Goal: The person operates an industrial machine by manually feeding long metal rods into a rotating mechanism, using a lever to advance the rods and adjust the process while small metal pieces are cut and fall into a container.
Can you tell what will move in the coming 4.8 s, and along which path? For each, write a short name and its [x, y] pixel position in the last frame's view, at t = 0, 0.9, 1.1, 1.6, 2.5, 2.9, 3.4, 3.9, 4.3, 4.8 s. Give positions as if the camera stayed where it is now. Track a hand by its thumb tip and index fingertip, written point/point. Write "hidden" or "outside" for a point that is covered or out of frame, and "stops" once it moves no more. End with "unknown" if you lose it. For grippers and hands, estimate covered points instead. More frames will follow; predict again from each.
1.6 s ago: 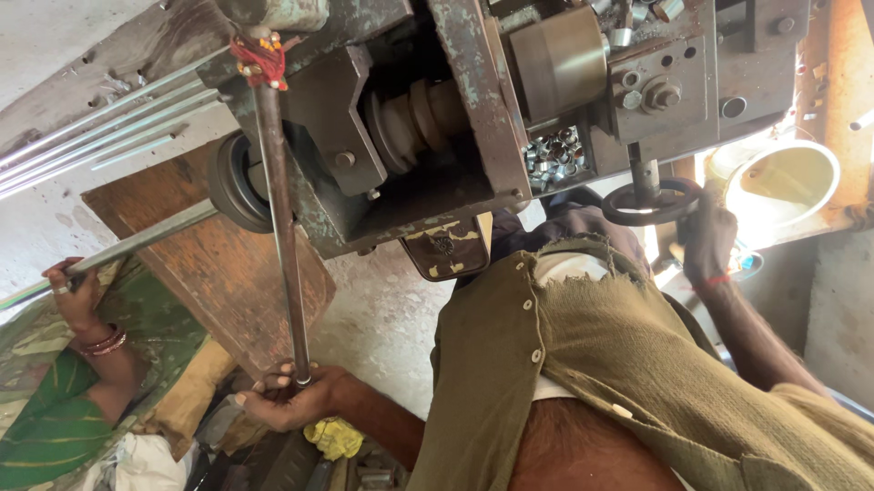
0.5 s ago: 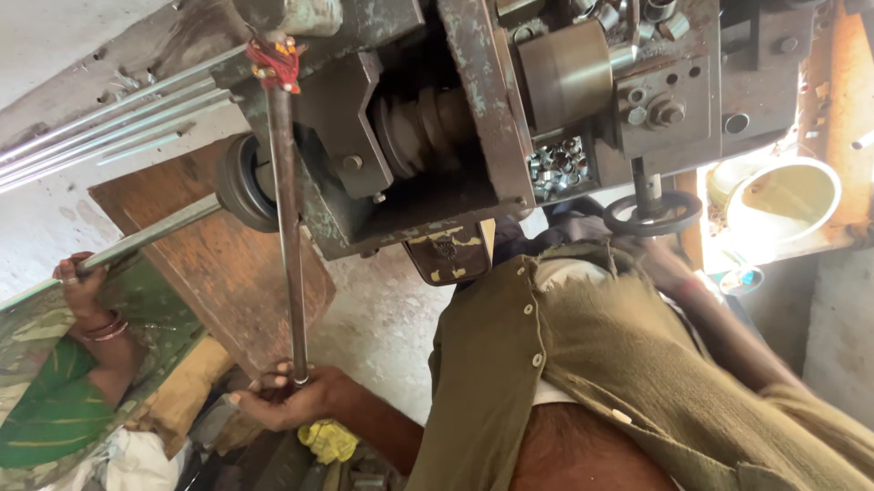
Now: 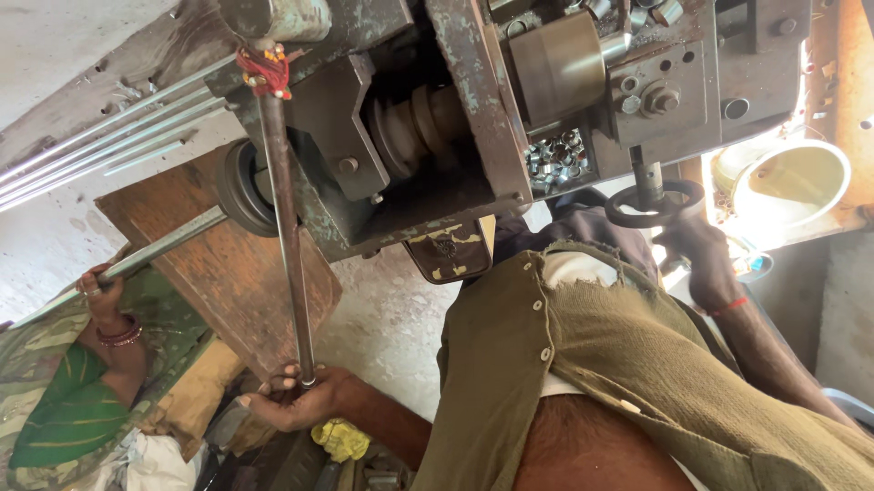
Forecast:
left hand: [245, 402]/[273, 392] [271, 375]/[244, 386] [282, 366]/[255, 387] [262, 411]/[284, 385] [269, 382]/[255, 385] [268, 395]/[246, 387] [279, 373]/[256, 389] [284, 377]/[266, 392] [250, 403]/[275, 389] [251, 405]/[274, 387]
right hand: [670, 210]/[650, 225] [642, 217]/[627, 215] [633, 202]/[630, 201] [637, 201]/[628, 202] [734, 187]/[677, 191] [740, 176]/[677, 191] [615, 216]/[613, 215] [625, 217]/[638, 216] [628, 237]/[627, 225] [676, 207]/[655, 211]

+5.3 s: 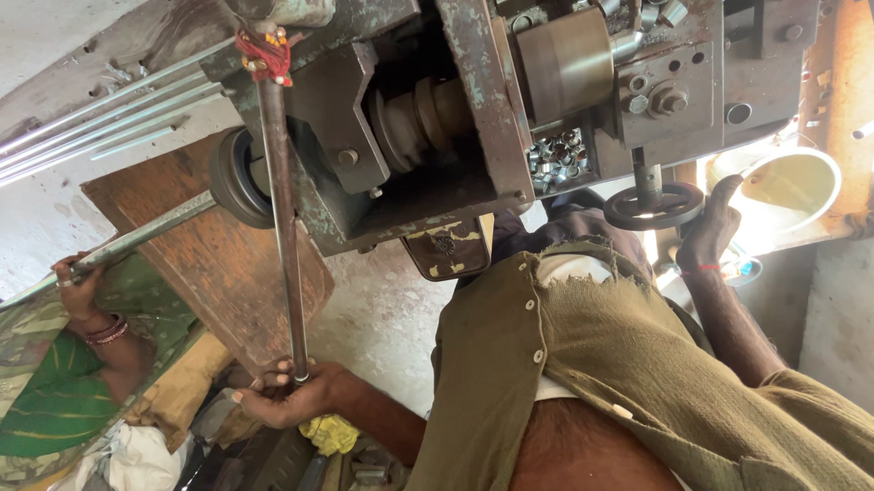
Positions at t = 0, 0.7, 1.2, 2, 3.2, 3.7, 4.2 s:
long steel lever with red cloth: [284, 215] [296, 186] [281, 213] [278, 211] [285, 213] [278, 208] [282, 215]
left hand: [266, 371]/[244, 388] [265, 341]/[243, 358] [238, 401]/[263, 384] [262, 372]/[248, 382] [241, 394]/[265, 386] [243, 390]/[239, 378] [229, 393]/[259, 383]
right hand: [745, 177]/[681, 197] [690, 222]/[677, 213] [610, 214]/[614, 204] [712, 190]/[672, 205] [654, 230]/[634, 228] [619, 217]/[613, 215] [617, 241]/[617, 236]

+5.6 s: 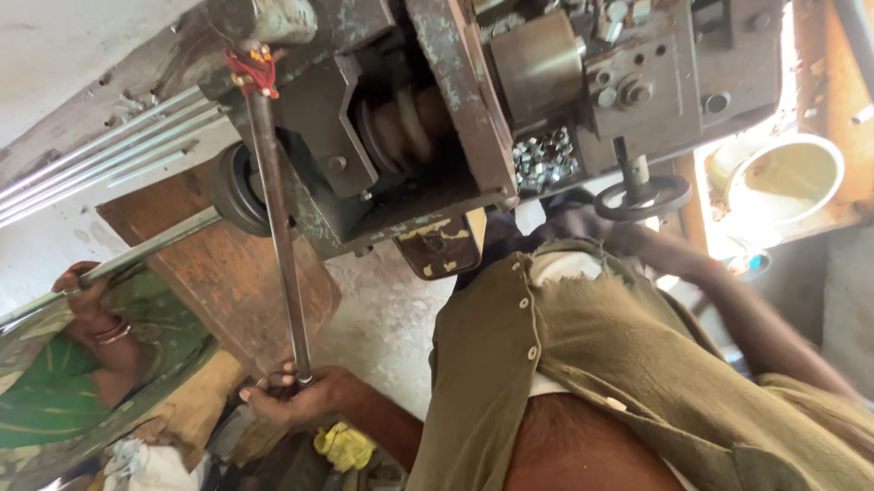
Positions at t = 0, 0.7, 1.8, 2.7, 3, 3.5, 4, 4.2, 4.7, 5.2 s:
left hand: [264, 395]/[248, 384] [241, 406]/[268, 395] [239, 403]/[267, 391] [276, 391]/[252, 399] [264, 386]/[255, 389] [273, 377]/[250, 395] [240, 407]/[271, 393] [256, 402]/[267, 387] [242, 408]/[265, 393] [246, 409]/[273, 394]
right hand: [614, 237]/[602, 238] [651, 204]/[642, 190] [652, 209]/[639, 223] [615, 221]/[614, 210] [652, 218]/[642, 200] [724, 186]/[668, 194] [729, 180]/[674, 202] [638, 219]/[631, 224] [609, 238]/[602, 239] [611, 237]/[606, 244]

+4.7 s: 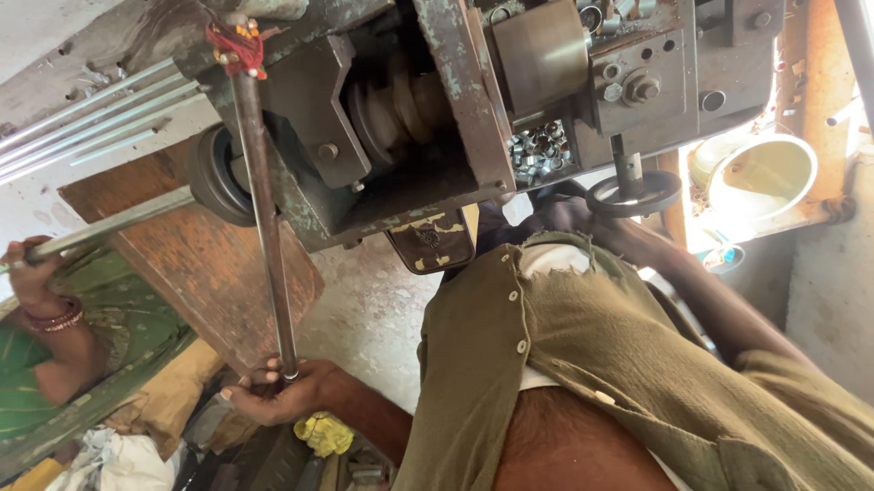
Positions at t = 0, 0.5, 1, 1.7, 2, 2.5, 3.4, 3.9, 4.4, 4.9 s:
long steel lever with red cloth: [265, 213] [275, 214] [272, 214] [268, 213] [268, 211] [271, 211] [277, 204] [290, 217] [289, 218] [283, 218]
left hand: [224, 398]/[249, 383] [229, 398]/[258, 383] [266, 367]/[245, 384] [235, 383]/[253, 372] [252, 372]/[241, 377] [231, 396]/[256, 376] [246, 396]/[268, 381] [265, 399]/[292, 389] [240, 408]/[272, 386] [232, 398]/[268, 387]
right hand: [600, 224]/[593, 225] [603, 223]/[597, 230] [605, 226]/[592, 223] [706, 186]/[663, 194] [726, 171]/[666, 184] [705, 181]/[661, 189] [625, 183]/[617, 181] [605, 192]/[615, 185] [590, 206]/[596, 201] [621, 211]/[616, 201]

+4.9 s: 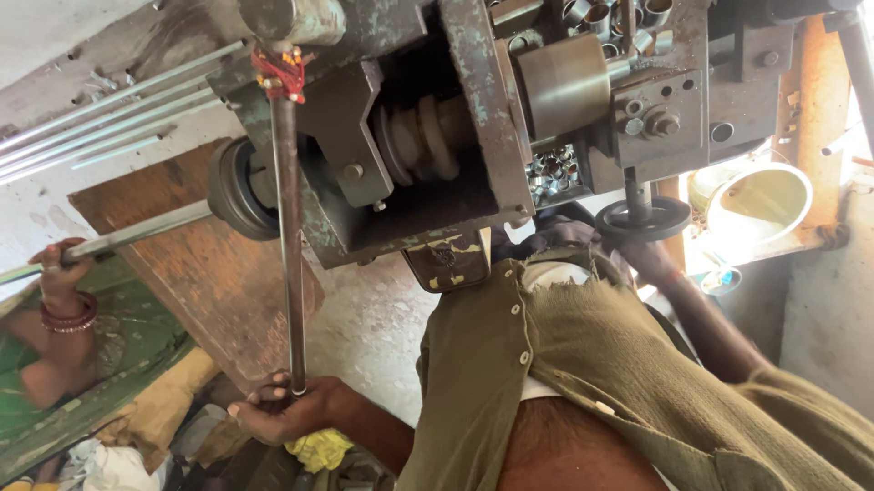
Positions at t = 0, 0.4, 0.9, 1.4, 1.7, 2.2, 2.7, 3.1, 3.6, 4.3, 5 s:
long steel lever with red cloth: [289, 232] [282, 232] [280, 225] [276, 220] [274, 222] [286, 219] [272, 226] stops
left hand: [230, 412]/[266, 401] [229, 411]/[259, 400] [227, 411]/[260, 394] [227, 405]/[257, 393] [223, 407]/[254, 394] [284, 372]/[257, 396] [222, 411]/[254, 396] [272, 373]/[235, 400] [228, 406]/[253, 386] [259, 375]/[225, 396] [265, 376]/[232, 402]
right hand: [616, 235]/[612, 226] [718, 201]/[659, 203] [718, 188]/[659, 204] [587, 226]/[588, 227] [638, 235]/[619, 241] [599, 226]/[607, 222] [597, 235]/[596, 222] [713, 191]/[654, 202] [716, 186]/[657, 205] [609, 244]/[597, 249] [646, 226]/[638, 209]

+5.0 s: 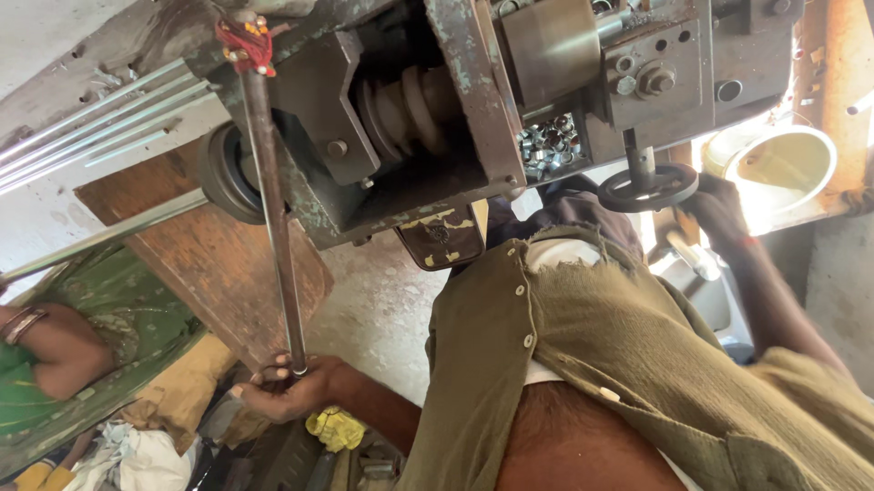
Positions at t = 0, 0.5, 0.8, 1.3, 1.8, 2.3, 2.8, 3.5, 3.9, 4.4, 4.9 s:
long steel lever with red cloth: [275, 209] [276, 208] [277, 205] [276, 205] [275, 205] [275, 205] [280, 208] [287, 210] [303, 158] [354, 124] [310, 157]
black handwheel: [647, 187] [649, 186] [650, 186] [649, 185] [645, 186] [648, 184] [650, 191] [656, 188] [681, 180] [700, 185] [679, 183]
left hand: [272, 360]/[241, 384] [276, 361]/[249, 382] [257, 379]/[254, 364] [272, 360]/[246, 377] [244, 390]/[268, 376] [256, 362]/[230, 372] [250, 381]/[265, 367] [279, 369]/[260, 383] [249, 299]/[221, 303] [248, 276]/[271, 247] [261, 308]/[231, 321]
right hand: [661, 198]/[654, 180] [736, 161]/[671, 173] [734, 153]/[673, 172] [595, 205]/[600, 203] [609, 206]/[599, 196] [640, 205]/[622, 199] [712, 173]/[670, 174] [738, 162]/[678, 179] [685, 184]/[681, 163] [697, 170]/[689, 154] [685, 182]/[676, 164]

